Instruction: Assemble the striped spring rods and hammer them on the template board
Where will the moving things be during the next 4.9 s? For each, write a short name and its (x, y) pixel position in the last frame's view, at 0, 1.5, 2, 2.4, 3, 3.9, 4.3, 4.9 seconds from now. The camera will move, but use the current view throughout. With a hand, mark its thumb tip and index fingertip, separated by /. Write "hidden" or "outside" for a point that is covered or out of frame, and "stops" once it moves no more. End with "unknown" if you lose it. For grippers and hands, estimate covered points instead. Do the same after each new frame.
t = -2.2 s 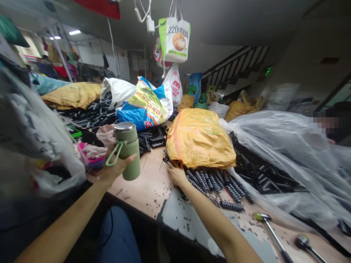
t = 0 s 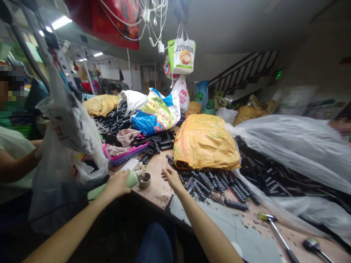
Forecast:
green thermos bottle: (115, 186) (126, 186) (122, 190) (124, 186) (156, 149) (159, 143) stops
yellow woven sack of rods: (206, 142) (206, 142) (206, 142) (206, 142) (206, 142) (206, 142) (202, 135) (205, 139)
left hand: (127, 187)/(129, 177) (135, 186)/(130, 176) (130, 185)/(123, 174) (129, 175)/(116, 168) (160, 145)/(152, 140) (184, 169)/(180, 159) unknown
right hand: (162, 168)/(162, 173) (153, 166)/(152, 170) (140, 154)/(133, 158) (123, 168)/(125, 151) (165, 163)/(165, 161) (216, 167)/(214, 157) (219, 143)/(217, 144) (212, 165)/(214, 160)

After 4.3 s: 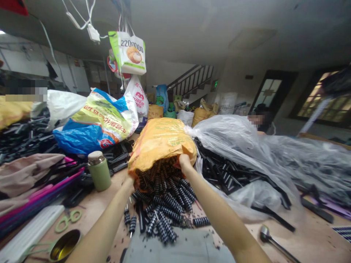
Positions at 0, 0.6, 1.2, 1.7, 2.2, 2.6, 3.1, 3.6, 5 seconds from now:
yellow-faced mallet: (251, 251) (251, 251) (251, 251) (251, 251) (251, 251) (251, 251) (251, 251) (251, 251) outside
striped spring rod: hidden hidden (173, 243) outside outside (197, 258) outside outside (188, 261)
black plastic sleeve: hidden hidden (203, 198) outside outside outside outside outside (200, 259)
right hand: (180, 153)/(179, 154) (176, 182)/(178, 175) (215, 205)/(210, 200) outside outside/(216, 241) outside/(220, 238) outside/(202, 245) outside/(199, 246) outside

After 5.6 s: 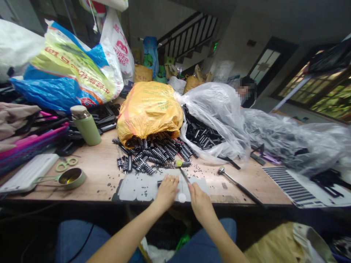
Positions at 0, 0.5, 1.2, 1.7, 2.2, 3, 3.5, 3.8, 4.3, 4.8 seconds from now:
yellow-faced mallet: (190, 186) (203, 189) stops
white and green collection sack: (165, 241) (159, 248) outside outside outside (167, 230) stops
striped spring rod: hidden hidden hidden hidden hidden hidden (143, 164) (159, 167) (166, 178) (164, 186)
black plastic sleeve: hidden hidden hidden hidden hidden hidden (207, 142) (178, 155) (172, 173) (178, 186)
left hand: (177, 188)/(179, 177) (146, 250)/(146, 251) (124, 246)/(127, 252) outside/(124, 261) (146, 242)/(135, 245) (145, 158)/(146, 158) (147, 155)/(145, 152) (168, 161)/(165, 162) (172, 178)/(171, 178) (163, 188)/(164, 180)
right hand: (189, 186)/(188, 193) (169, 257)/(170, 252) (164, 254)/(167, 252) (183, 259)/(177, 251) outside (164, 174)/(164, 172) (203, 142)/(205, 141) (180, 155)/(178, 157) (177, 165)/(168, 176) (173, 195)/(183, 173)

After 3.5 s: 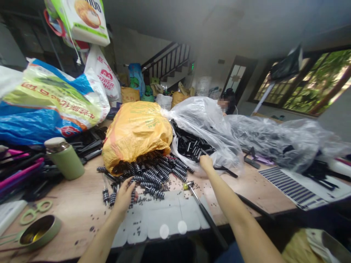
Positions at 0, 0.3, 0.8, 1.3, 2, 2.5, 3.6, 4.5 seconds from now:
yellow-faced mallet: (204, 210) (204, 210) (204, 210) (204, 210) (204, 210) (204, 210) (208, 218) (203, 208)
striped spring rod: (132, 194) (150, 196) (159, 209) (159, 217) (155, 216) (159, 221) (169, 214) (172, 212)
black plastic sleeve: (200, 155) (171, 176) (166, 201) (176, 213) (171, 220) (164, 220) (176, 210) (177, 208)
left hand: (136, 183)/(134, 179) (159, 187)/(157, 187) (166, 208)/(165, 208) (158, 221)/(159, 210) (157, 196)/(161, 192) (163, 197)/(167, 201) (165, 217)/(173, 209) (172, 224)/(178, 211)
right hand: (196, 156)/(197, 155) (172, 176)/(171, 178) (170, 190)/(161, 205) (171, 227)/(180, 196) (167, 250)/(173, 196) (161, 250)/(163, 194) (203, 217)/(204, 228) (201, 208)/(202, 216)

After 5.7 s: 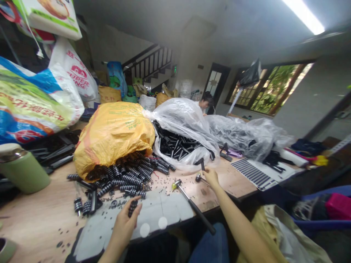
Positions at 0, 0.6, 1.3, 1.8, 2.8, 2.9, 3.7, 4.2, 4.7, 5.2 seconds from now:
yellow-faced mallet: (193, 205) (193, 205) (193, 205) (193, 205) (172, 219) (169, 212) (183, 200) (174, 198) (187, 203) (187, 203)
striped spring rod: (133, 207) (142, 205) (136, 219) (141, 220) (145, 213) (145, 211) hidden hidden hidden hidden
black plastic sleeve: hidden (147, 201) (140, 217) (145, 216) (151, 209) (153, 206) hidden hidden hidden hidden
black plastic sleeve: (202, 166) (180, 193) (180, 193) (180, 193) (180, 193) (180, 193) (180, 193) (180, 193) (181, 178) (134, 199)
striped spring rod: hidden hidden hidden hidden hidden hidden hidden hidden (117, 211) (141, 195)
left hand: (143, 203)/(141, 197) (145, 205)/(146, 201) (141, 194)/(145, 199) (146, 198)/(150, 200) (144, 218)/(151, 207) (152, 221)/(153, 207) (88, 202)/(88, 198) (117, 186)/(119, 183) (121, 208)/(123, 206) (149, 193)/(146, 199)
right hand: (198, 169)/(199, 170) (149, 192)/(146, 195) (135, 248)/(140, 193) (140, 239)/(144, 196) (169, 212)/(170, 225) (167, 209)/(167, 224) (180, 197)/(183, 203) (162, 186)/(164, 187) (183, 169)/(184, 168) (156, 200)/(156, 201)

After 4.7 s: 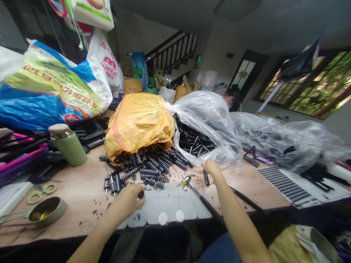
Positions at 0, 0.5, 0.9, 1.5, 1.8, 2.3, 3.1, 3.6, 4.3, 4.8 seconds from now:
yellow-faced mallet: (203, 199) (203, 199) (203, 199) (203, 199) (203, 199) (203, 199) (203, 199) (207, 205) (189, 210) (185, 213)
black plastic sleeve: (206, 178) (172, 191) (163, 193) (178, 200) (175, 202) (159, 210) (167, 200) (174, 199) (175, 201) hidden
striped spring rod: (140, 195) (162, 185) (156, 190) (155, 201) (148, 199) (154, 210) (163, 203) (167, 200) (165, 203) hidden
left hand: (144, 193)/(145, 192) (171, 185)/(167, 190) (165, 191)/(161, 197) (149, 207)/(151, 199) (150, 189)/(151, 184) (158, 188)/(161, 190) (169, 202)/(174, 192) (164, 204)/(174, 197) (186, 230)/(178, 198) (175, 212)/(175, 198)
right hand: (203, 166)/(203, 166) (176, 193)/(175, 194) (168, 201)/(172, 178) (175, 213)/(182, 186) (171, 217)/(180, 186) (156, 237)/(161, 187) (168, 211)/(172, 186) (205, 203)/(204, 212) (191, 213)/(189, 222) (185, 213)/(185, 223)

